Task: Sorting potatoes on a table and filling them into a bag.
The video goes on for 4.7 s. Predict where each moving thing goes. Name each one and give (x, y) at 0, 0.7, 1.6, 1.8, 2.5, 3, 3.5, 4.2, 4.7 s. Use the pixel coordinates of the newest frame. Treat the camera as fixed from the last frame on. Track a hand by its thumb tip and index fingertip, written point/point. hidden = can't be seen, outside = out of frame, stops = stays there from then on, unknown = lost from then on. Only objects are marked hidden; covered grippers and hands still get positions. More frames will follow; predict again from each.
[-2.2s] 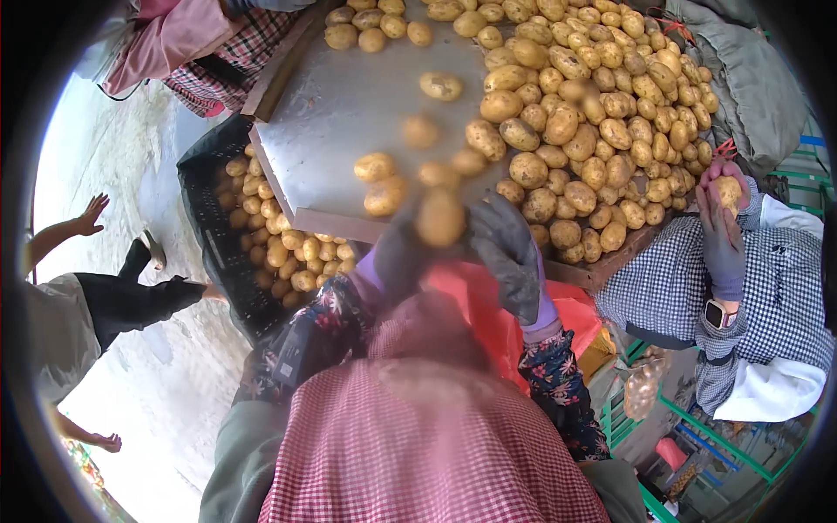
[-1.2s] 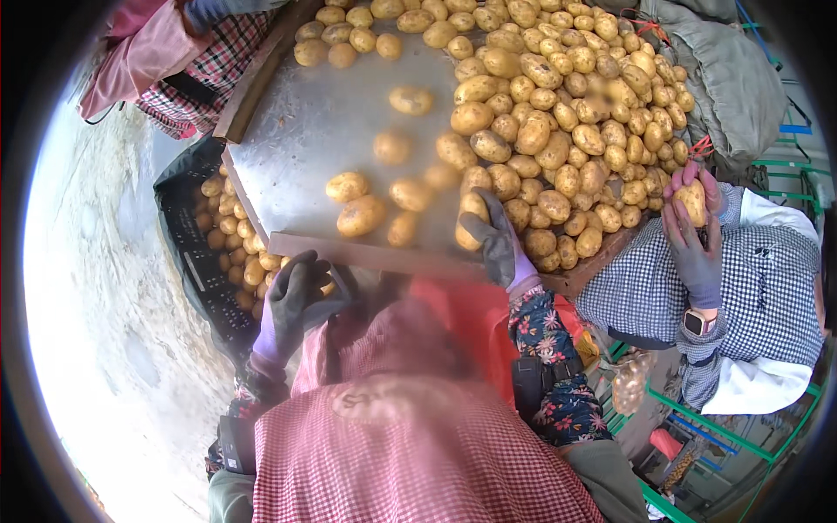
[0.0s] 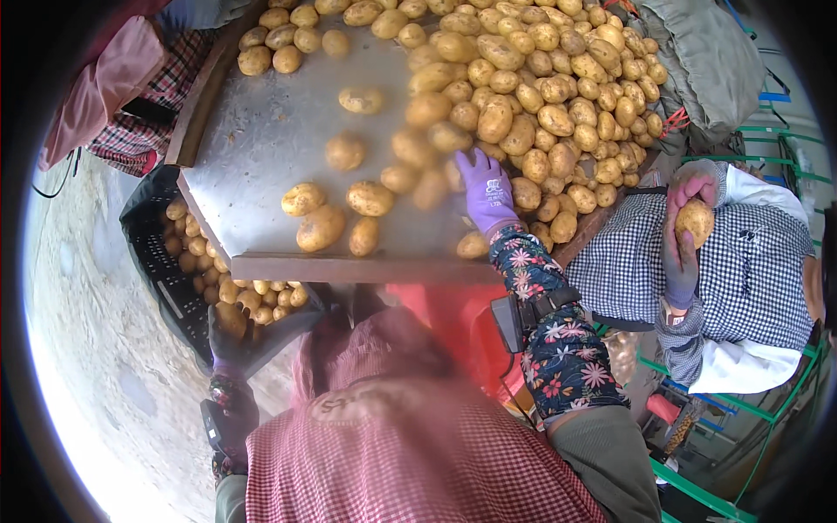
large round potato: (458, 174) (430, 250) (375, 254) (368, 256) (361, 248) (426, 222) (506, 264) (511, 379) (512, 330)
left hand: (250, 320)/(225, 298) (336, 285)/(329, 249) (381, 265)/(389, 233) (384, 272)/(382, 230) (377, 269)/(366, 223) (240, 286)/(260, 256) (298, 283)/(305, 266) (408, 327)/(420, 310) (507, 306)/(508, 300)
right hand: (468, 177)/(462, 153) (457, 251)/(431, 211) (403, 240)/(412, 200) (409, 218)/(404, 202) (430, 224)/(388, 212) (461, 202)/(425, 186) (528, 267)/(512, 235) (501, 369)/(525, 363) (530, 339)/(521, 317)

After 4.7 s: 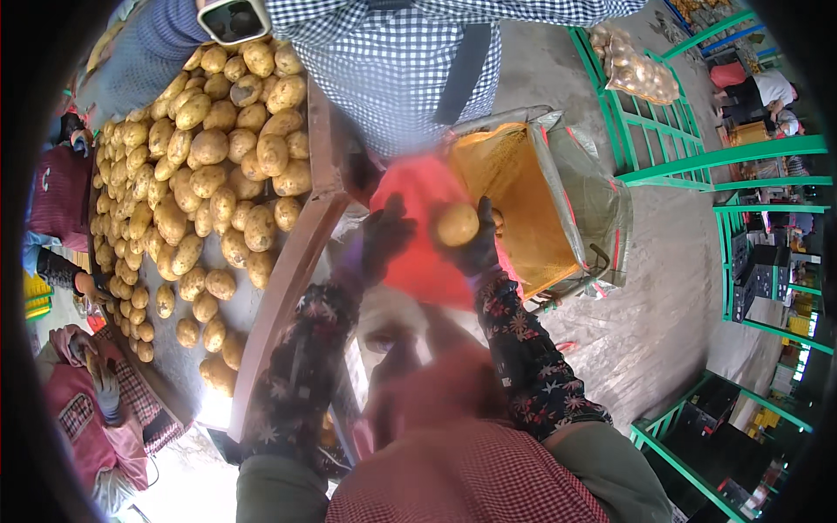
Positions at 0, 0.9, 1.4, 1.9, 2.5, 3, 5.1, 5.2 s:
large round potato: (455, 224) (481, 226) (469, 210) (468, 198) (470, 202) (456, 193) (244, 295) (236, 307)
red plastic bag: (425, 235) (443, 246) (452, 245) (458, 236) (470, 235) (458, 236) (319, 293) (319, 293)
left hand: (403, 226)/(410, 213) (424, 162)/(432, 159) (410, 171)/(422, 163) (439, 171)/(431, 160) (454, 151)/(450, 150) (435, 150)/(437, 154) (284, 419)/(269, 406) (278, 419)/(264, 404)
right hand: (490, 202)/(453, 200) (491, 209)/(480, 196) (480, 189)/(475, 169) (467, 165)/(462, 159) (479, 188)/(472, 178) (473, 182)/(463, 166) (255, 303)/(233, 281) (240, 306)/(225, 288)

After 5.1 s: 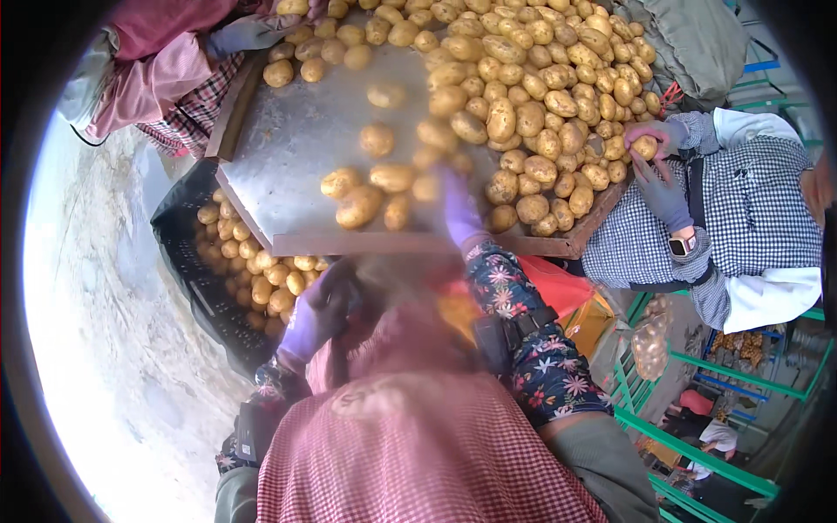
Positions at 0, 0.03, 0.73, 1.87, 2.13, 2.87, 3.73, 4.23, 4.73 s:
large round potato: (428, 187) (426, 189) (417, 197) (422, 186) (448, 178) (421, 211) (303, 304) (303, 306) hidden
left hand: (341, 293)/(344, 270) (342, 289)/(346, 265) (428, 219)/(404, 165) (407, 231)/(393, 186) (366, 241)/(363, 207) (338, 260)/(362, 246) (323, 300)/(304, 281) (313, 307)/(293, 299) (334, 317)/(322, 291)
right hand: (426, 201)/(437, 171) (436, 195)/(439, 170) (457, 188)/(427, 183) (424, 213)/(431, 153) (470, 157)/(435, 148) (420, 206)/(402, 194) (408, 248)/(386, 240) (423, 262)/(408, 242) (380, 205)/(363, 184)

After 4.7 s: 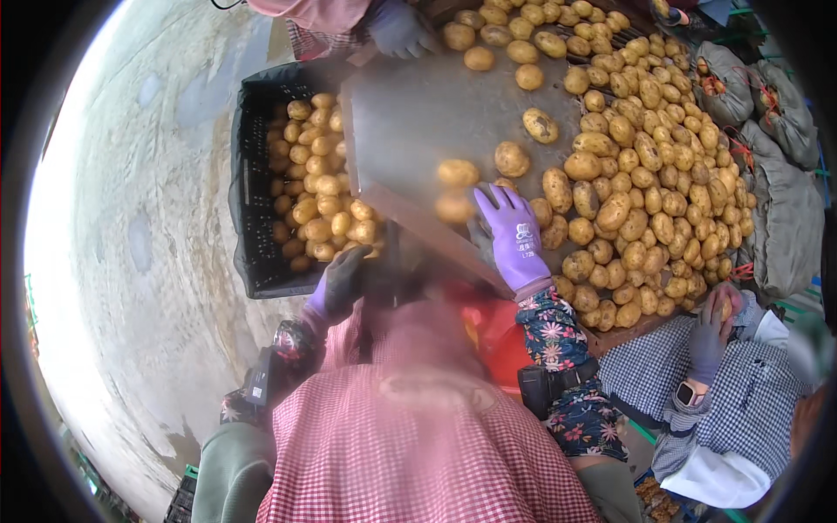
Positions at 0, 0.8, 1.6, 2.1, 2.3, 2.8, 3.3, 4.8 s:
large oblong potato: (456, 205) (523, 224) (479, 235) (342, 224) (317, 243) hidden hidden hidden
oval yellow potato: hidden hidden hidden (529, 270) (528, 261) (518, 253) (540, 297) (372, 248)
left hand: (370, 281)/(375, 251) (424, 246)/(427, 216) (472, 217)/(498, 217) (322, 206)/(352, 189) (333, 247)/(318, 216) (398, 246)/(413, 237) (500, 297)/(525, 271) (382, 256)/(379, 220)
right hand: (483, 216)/(480, 188) (549, 220)/(511, 203) (534, 263)/(540, 231) (572, 270)/(560, 258) (535, 253)/(541, 255) (532, 252)/(522, 237) (535, 299)/(565, 279) (436, 246)/(426, 229)

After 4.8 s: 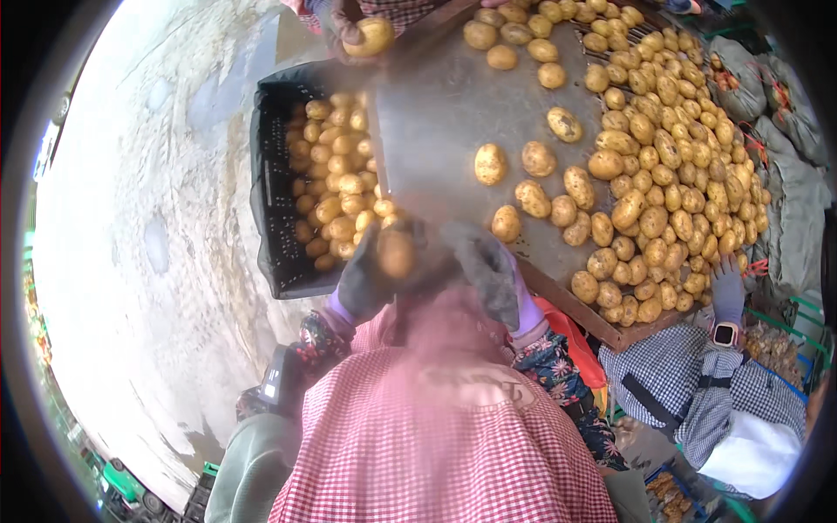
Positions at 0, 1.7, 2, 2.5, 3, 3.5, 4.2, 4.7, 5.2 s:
small yellow potato: (506, 224) (460, 244) (473, 254) (466, 258) (459, 262) (459, 252) (465, 256) (466, 256) (453, 202)
oblong yellow potato: (564, 211) (564, 211) (564, 211) (564, 237) (479, 227) (471, 215) (476, 220) (474, 214) (494, 228)
speckled oval potato: (577, 229) hidden hidden hidden (564, 225) (558, 233) (559, 237) (516, 247) (553, 260)
left hand: (405, 259)/(400, 223) (486, 274)/(492, 236) (493, 248)/(496, 232) (525, 259)/(533, 220) (471, 211)/(505, 224) (455, 199)/(509, 206) (488, 227)/(514, 209) (465, 232)/(478, 200) (427, 188)/(489, 187)
right hand: (462, 248)/(450, 231) (547, 225)/(557, 199) (561, 203)/(559, 186) (604, 241)/(553, 232) (562, 244)/(566, 217) (556, 243)/(556, 212) (549, 246)/(550, 215) (504, 265)/(523, 224) (544, 266)/(526, 239)

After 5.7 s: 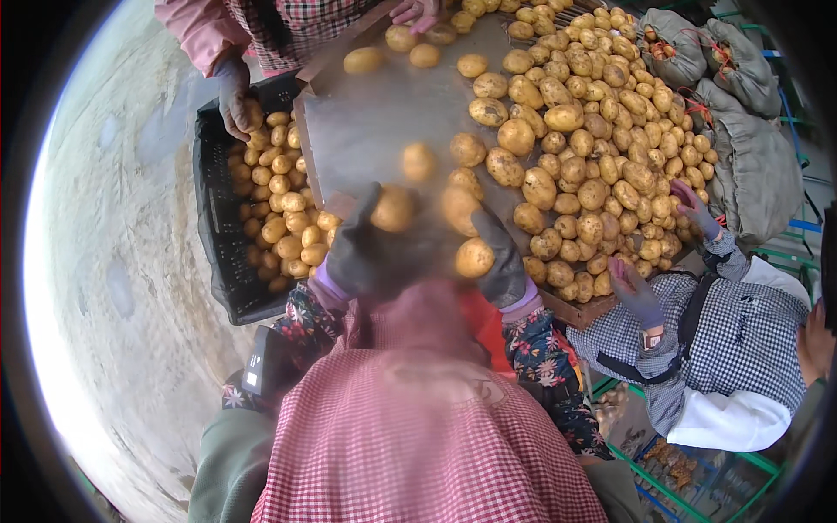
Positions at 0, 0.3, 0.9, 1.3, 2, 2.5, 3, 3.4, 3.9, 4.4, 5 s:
small yellow potato: (391, 208) (388, 207) (358, 218) (305, 235) hidden hidden hidden hidden hidden hidden hidden
oblong yellow potato: (460, 209) (484, 207) (472, 205) (463, 199) (474, 217) (437, 240) (439, 232) (508, 324) (538, 433) hidden hidden
speckled oval potato: (473, 258) (492, 257) (491, 251) (487, 245) (476, 264) (497, 266) (477, 237) (517, 289) (542, 427) hidden hidden
left hand: (376, 189)/(413, 183) (390, 214)/(393, 186) (349, 215)/(364, 201) (321, 250)/(299, 222) (412, 225)/(420, 205) (443, 249)/(451, 215) (415, 225)/(438, 207) (466, 236)/(501, 245) (478, 348)/(487, 337) (429, 332)/(443, 306) (397, 276)/(417, 260)
right hand: (477, 231)/(465, 199) (525, 211)/(479, 205) (581, 234)/(556, 227) (613, 253)/(595, 246) (486, 244)/(479, 207) (522, 236)/(483, 214) (501, 242)/(476, 225) (537, 302)/(524, 280) (543, 436)/(549, 418) (525, 372)/(526, 360) (520, 327)/(528, 315)

